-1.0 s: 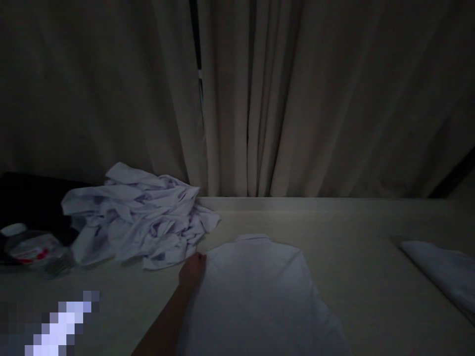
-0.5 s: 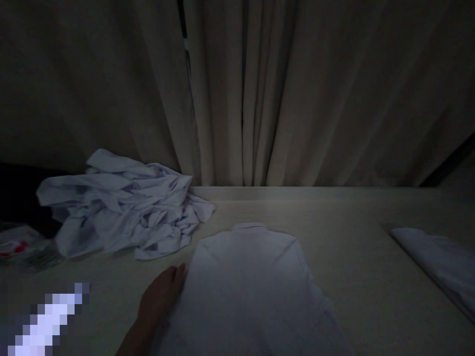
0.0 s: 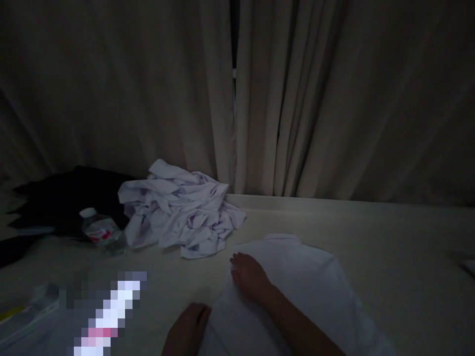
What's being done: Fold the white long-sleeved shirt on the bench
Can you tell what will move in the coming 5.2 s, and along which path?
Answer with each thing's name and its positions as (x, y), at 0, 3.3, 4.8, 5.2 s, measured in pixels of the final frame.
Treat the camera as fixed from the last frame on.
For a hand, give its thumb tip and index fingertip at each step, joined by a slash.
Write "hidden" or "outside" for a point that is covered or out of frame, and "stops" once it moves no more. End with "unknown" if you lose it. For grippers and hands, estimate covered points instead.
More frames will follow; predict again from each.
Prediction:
white long-sleeved shirt: (289, 307) (290, 337) outside outside
right hand: (233, 273)/(229, 260) outside/(396, 341) unknown

